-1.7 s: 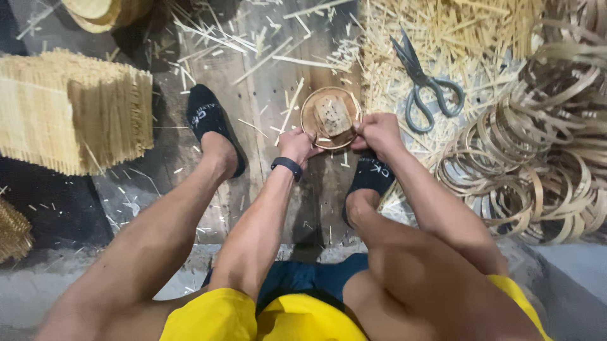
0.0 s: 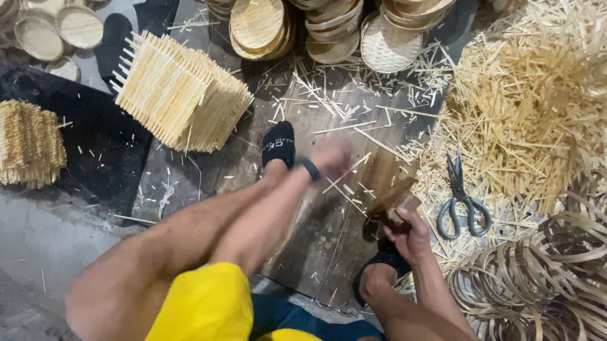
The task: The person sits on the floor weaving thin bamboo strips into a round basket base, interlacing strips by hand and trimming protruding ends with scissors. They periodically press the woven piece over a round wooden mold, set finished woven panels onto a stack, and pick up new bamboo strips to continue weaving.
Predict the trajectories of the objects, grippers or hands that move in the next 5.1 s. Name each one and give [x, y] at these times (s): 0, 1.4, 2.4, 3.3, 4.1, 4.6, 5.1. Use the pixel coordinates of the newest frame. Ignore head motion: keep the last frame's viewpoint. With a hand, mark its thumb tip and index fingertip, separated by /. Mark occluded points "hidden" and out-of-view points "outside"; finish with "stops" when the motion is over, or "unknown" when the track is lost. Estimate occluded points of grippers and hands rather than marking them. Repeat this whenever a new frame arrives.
round wooden mold with block handle: [395, 199] [370, 177] hidden hidden hidden hidden hidden
woven bamboo panel: [161, 87] [176, 104] [361, 181] [366, 184] stops
thin bamboo ring: hidden hidden hidden hidden [557, 302] [417, 225] [401, 234]
left hand: [354, 150]/[354, 155] [197, 65]/[200, 67] [330, 175]/[326, 164] [283, 150]/[277, 139] [307, 132]/[303, 118] [400, 179]/[410, 179] [379, 138]/[377, 183]
right hand: [404, 208]/[395, 210] [406, 193]/[403, 191] [385, 194]/[390, 190] [512, 266]/[514, 270] [532, 318]/[530, 305] [435, 218]/[450, 198] [384, 190]/[394, 187]

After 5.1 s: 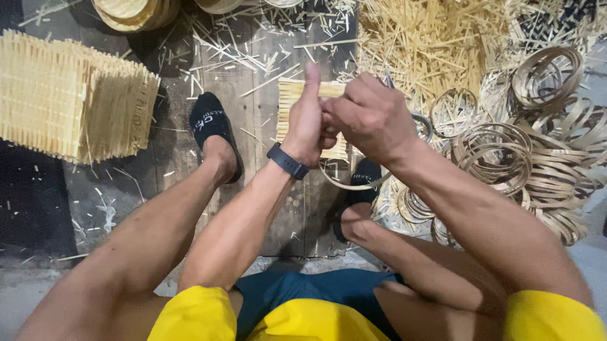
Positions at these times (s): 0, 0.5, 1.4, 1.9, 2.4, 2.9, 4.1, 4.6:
woven bamboo panel: [292, 114] [292, 114] [292, 114] [292, 114] [292, 114] [292, 114] [320, 118] [319, 116]
thin bamboo ring: [356, 152] [323, 83] [316, 124] stops
left hand: [305, 64]/[319, 112] [269, 54]/[283, 69] [287, 114]/[285, 109] [286, 114]/[282, 110] [287, 111]/[281, 115] [284, 116]/[278, 112] [317, 98]/[317, 93] [316, 90]/[315, 93]
right hand: [326, 115]/[334, 108] [383, 62]/[350, 83] [342, 118]/[345, 114] [337, 119]/[342, 115] [332, 116]/[338, 117] [334, 119]/[339, 114] [304, 149]/[302, 162] [330, 116]/[333, 121]

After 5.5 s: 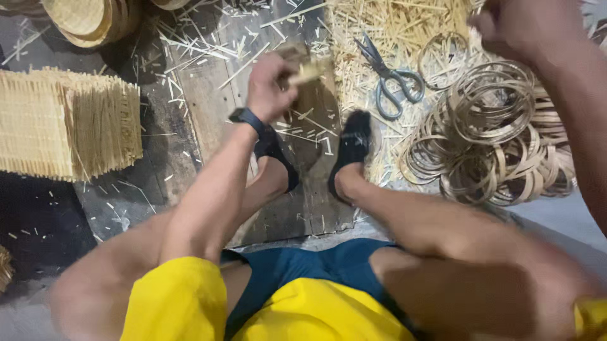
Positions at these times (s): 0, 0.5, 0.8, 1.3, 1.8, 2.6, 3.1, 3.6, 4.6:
round wooden mold with block handle: [302, 64] [296, 95] [302, 84] [303, 95] [310, 97] stops
thin bamboo ring: [304, 76] [296, 97] [302, 84] [301, 94] [308, 100] [314, 95] [313, 96] stops
large metal scissors: [386, 75] [387, 71] [391, 81] [343, 107] [366, 85] [359, 100] [365, 94] stops
left hand: [292, 84]/[291, 77] [312, 102]/[281, 82] [316, 104]/[309, 81] [306, 115]/[294, 87] [298, 114]/[304, 90] [322, 110]/[297, 82] [310, 114]/[307, 75] [320, 111]/[299, 75] [324, 116]/[308, 82]
right hand: [465, 27]/[478, 26] [392, 102]/[405, 79] [380, 108]/[387, 101] [336, 124]/[348, 137] [350, 108]/[357, 117] [367, 121]/[386, 111] [373, 111]/[389, 101] [377, 99]/[385, 91] [371, 106]/[385, 97]

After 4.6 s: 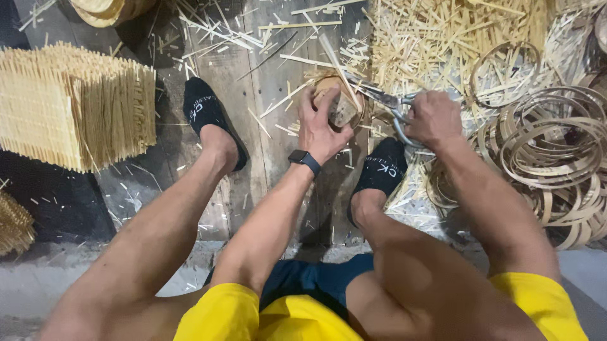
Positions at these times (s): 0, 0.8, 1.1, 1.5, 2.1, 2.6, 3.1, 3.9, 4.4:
round wooden mold with block handle: [338, 102] [328, 101] [331, 101] [329, 99] [330, 100] [330, 103] [341, 115] [332, 108] [334, 101]
woven bamboo panel: [336, 80] [326, 78] [330, 76] [330, 75] [329, 76] [336, 83] [345, 94] [332, 109] [322, 87]
thin bamboo ring: [335, 103] [326, 102] [330, 102] [329, 100] [329, 101] [329, 103] [345, 99] [332, 109] [323, 91]
large metal scissors: [394, 103] [388, 97] [387, 96] [384, 94] [388, 95] [410, 86] [431, 72] stops
left hand: [348, 127]/[335, 89] [340, 129]/[342, 92] [336, 126]/[340, 86] [338, 123]/[348, 92] [334, 127]/[344, 103] [328, 128]/[334, 95] [330, 94]/[330, 82] [318, 118]/[323, 113] [315, 104]/[311, 96]
right hand: [404, 117]/[421, 108] [405, 110]/[417, 104] [396, 114]/[419, 101] [393, 114]/[417, 98] [403, 112]/[418, 105] [411, 105]/[421, 99] [373, 109]/[376, 98] [357, 117]/[361, 121] [457, 67]/[430, 67]

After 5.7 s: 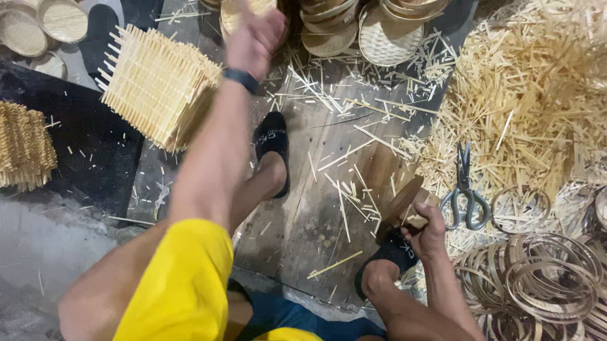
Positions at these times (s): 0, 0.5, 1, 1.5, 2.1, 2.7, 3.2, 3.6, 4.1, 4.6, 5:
round wooden mold with block handle: [403, 206] [372, 170] [370, 169] [370, 169] hidden hidden hidden hidden hidden hidden hidden
woven bamboo panel: [247, 15] [245, 37] stops
thin bamboo ring: [247, 15] [245, 38] stops
woven bamboo panel with protruding strips: [152, 83] [152, 83] [157, 80] [155, 97] [374, 174] [368, 177] stops
thin bamboo ring: [520, 208] [520, 208] [520, 208] [520, 208] [520, 208] [520, 208] [503, 217] [448, 253] [406, 259] [397, 161] [380, 188]
left hand: [253, 2]/[270, 3] [353, 157]/[343, 142] [184, 115]/[147, 80] [230, 72]/[230, 73] [343, 176]/[333, 157] [323, 158]/[312, 147] [373, 165]/[375, 147] [428, 205]/[436, 203] [387, 142]/[379, 192] [355, 116]/[364, 129] [367, 135]/[353, 150]
right hand: [422, 204]/[411, 202] [388, 188]/[391, 180] [391, 196]/[386, 199] [400, 194]/[391, 197] [384, 189]/[389, 187] [457, 199]/[465, 198] [488, 203]/[489, 198] [458, 233]/[478, 221] [397, 199]/[402, 200] [464, 164]/[434, 172] [437, 163]/[435, 189]

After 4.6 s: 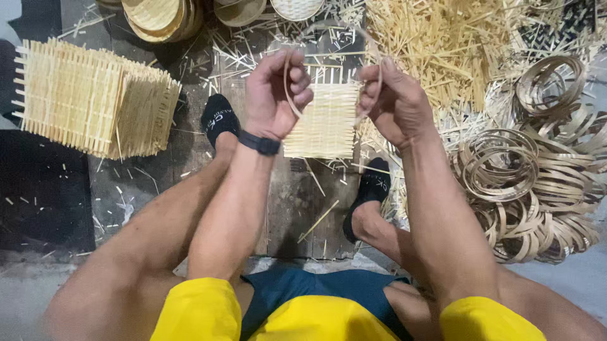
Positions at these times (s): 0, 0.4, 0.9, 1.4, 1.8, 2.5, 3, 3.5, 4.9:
woven bamboo panel with protruding strips: [322, 117] [322, 117] [322, 117] [322, 117] [322, 117] [322, 117] [322, 117] [325, 114] [339, 94]
thin bamboo ring: [333, 76] [329, 112] [329, 122] [326, 113] [321, 124] [320, 127] [320, 127] [322, 128] [331, 99]
left hand: [285, 50]/[297, 60] [304, 69]/[296, 87] [316, 83]/[304, 101] [296, 109]/[293, 104] [293, 121]/[291, 115] [293, 125]/[289, 119] [296, 121]/[292, 116] [309, 108]/[306, 102] [325, 111]/[328, 101]
right hand: [387, 58]/[368, 78] [369, 72]/[376, 98] [362, 85]/[374, 105] [352, 115]/[355, 112] [346, 123]/[351, 118] [344, 124]/[350, 120] [345, 122]/[350, 118] [329, 134]/[330, 148] [474, 80]/[483, 78]

